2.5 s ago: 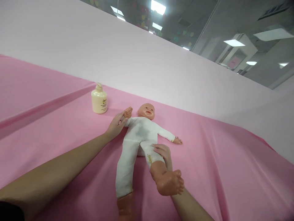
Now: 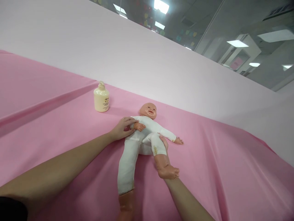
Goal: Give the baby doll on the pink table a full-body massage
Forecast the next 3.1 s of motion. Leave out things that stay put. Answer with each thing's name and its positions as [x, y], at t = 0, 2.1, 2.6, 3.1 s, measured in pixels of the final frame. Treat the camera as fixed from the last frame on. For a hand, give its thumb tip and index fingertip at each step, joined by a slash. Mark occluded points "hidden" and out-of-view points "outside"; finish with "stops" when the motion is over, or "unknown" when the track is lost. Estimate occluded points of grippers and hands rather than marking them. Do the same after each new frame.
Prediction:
left hand: [135, 129]/[138, 121] [135, 127]/[140, 121] [114, 111]/[104, 102] [122, 146]/[133, 133]

